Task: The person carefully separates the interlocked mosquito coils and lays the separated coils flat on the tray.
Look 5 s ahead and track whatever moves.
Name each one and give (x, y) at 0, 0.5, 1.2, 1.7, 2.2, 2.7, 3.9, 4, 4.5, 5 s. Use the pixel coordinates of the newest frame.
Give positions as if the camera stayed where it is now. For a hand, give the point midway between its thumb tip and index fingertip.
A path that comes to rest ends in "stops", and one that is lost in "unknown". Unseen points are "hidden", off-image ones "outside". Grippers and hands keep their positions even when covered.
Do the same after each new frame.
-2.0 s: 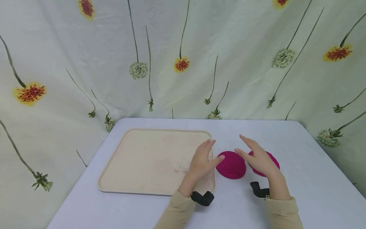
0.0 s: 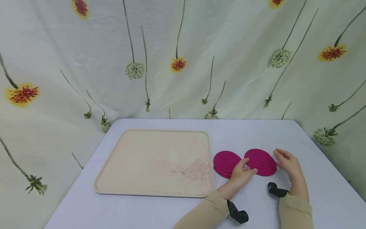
pink spiral mosquito coil: (260, 162) (260, 163) (263, 162) (257, 155) (236, 148) (219, 146) (218, 147) stops
pink spiral mosquito coil: (260, 162) (260, 163) (263, 162) (257, 155) (236, 148) (219, 146) (218, 147) (216, 146) (214, 146) (217, 148)
left hand: (246, 163) (246, 165) (246, 164) (238, 160) (218, 150) (199, 143) (205, 147) (204, 147) (203, 143) (205, 146)
right hand: (268, 150) (265, 153) (265, 152) (262, 145) (239, 138) (226, 142) (209, 152) (207, 151) (208, 145) (209, 146)

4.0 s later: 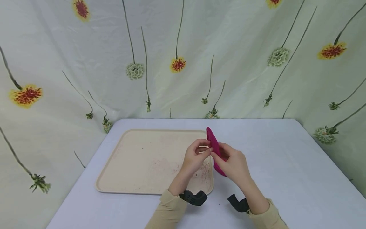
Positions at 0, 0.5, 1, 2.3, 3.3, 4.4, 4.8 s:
pink spiral mosquito coil: (213, 144) (212, 144) (214, 145) (216, 150) (216, 154) (208, 155) (204, 155)
pink spiral mosquito coil: (213, 144) (212, 144) (214, 145) (218, 150) (218, 152) (224, 152) (223, 153)
left hand: (204, 145) (202, 142) (205, 145) (206, 146) (206, 145) (196, 141) (194, 142)
right hand: (206, 150) (208, 144) (209, 145) (211, 146) (211, 146) (217, 145) (217, 146)

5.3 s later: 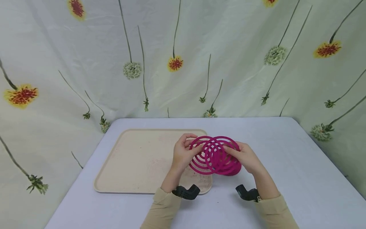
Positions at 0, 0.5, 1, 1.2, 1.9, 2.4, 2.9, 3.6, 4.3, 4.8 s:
pink spiral mosquito coil: (204, 155) (204, 160) (210, 143) (211, 143) (211, 153) (212, 152) (207, 145) (211, 141) (211, 165) (210, 152)
pink spiral mosquito coil: (222, 155) (223, 162) (221, 143) (222, 142) (220, 151) (222, 151) (225, 145) (222, 144) (224, 168) (221, 156)
left hand: (193, 141) (195, 150) (195, 136) (195, 138) (195, 145) (196, 143) (193, 141) (195, 137) (198, 155) (197, 144)
right hand: (216, 149) (220, 159) (220, 142) (221, 143) (220, 148) (222, 146) (224, 142) (220, 143) (218, 160) (218, 149)

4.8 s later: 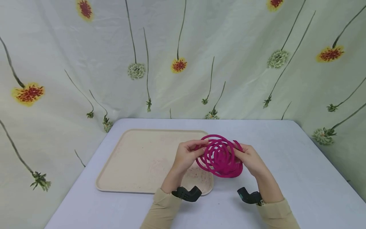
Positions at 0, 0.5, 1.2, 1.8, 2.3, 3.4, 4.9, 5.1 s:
pink spiral mosquito coil: (213, 153) (215, 155) (216, 170) (216, 153) (216, 153) (210, 151) (215, 136) (213, 154)
pink spiral mosquito coil: (224, 158) (225, 159) (228, 173) (225, 158) (226, 158) (224, 154) (233, 137) (232, 151)
left hand: (199, 145) (201, 147) (203, 161) (201, 146) (201, 144) (199, 146) (200, 136) (200, 146)
right hand: (221, 150) (222, 152) (223, 166) (222, 150) (223, 150) (222, 154) (229, 137) (227, 146)

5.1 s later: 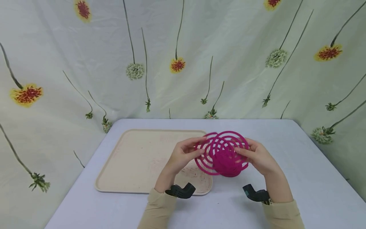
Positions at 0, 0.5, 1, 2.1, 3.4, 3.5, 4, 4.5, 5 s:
pink spiral mosquito coil: (212, 154) (206, 159) (208, 142) (206, 151) (206, 142) (206, 140) (207, 157) (206, 137) (208, 155)
pink spiral mosquito coil: (230, 151) (225, 153) (231, 135) (227, 147) (227, 141) (228, 139) (229, 154) (227, 138) (229, 151)
left hand: (199, 146) (196, 150) (193, 139) (196, 145) (194, 136) (194, 134) (194, 152) (192, 135) (196, 151)
right hand: (226, 145) (220, 152) (225, 136) (222, 146) (221, 139) (223, 138) (223, 150) (223, 141) (224, 152)

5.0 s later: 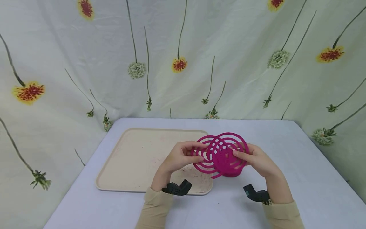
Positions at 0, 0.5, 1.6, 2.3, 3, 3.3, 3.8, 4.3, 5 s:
pink spiral mosquito coil: (209, 155) (207, 139) (208, 146) (209, 159) (206, 140) (207, 139) (204, 139) (199, 138) (191, 134)
pink spiral mosquito coil: (230, 151) (228, 140) (228, 151) (232, 157) (233, 140) (234, 139) (235, 146) (231, 144) (228, 133)
left hand: (197, 151) (194, 138) (197, 142) (198, 153) (193, 137) (193, 136) (190, 136) (187, 134) (174, 130)
right hand: (225, 152) (222, 142) (224, 146) (226, 149) (231, 136) (232, 134) (236, 135) (239, 135) (233, 143)

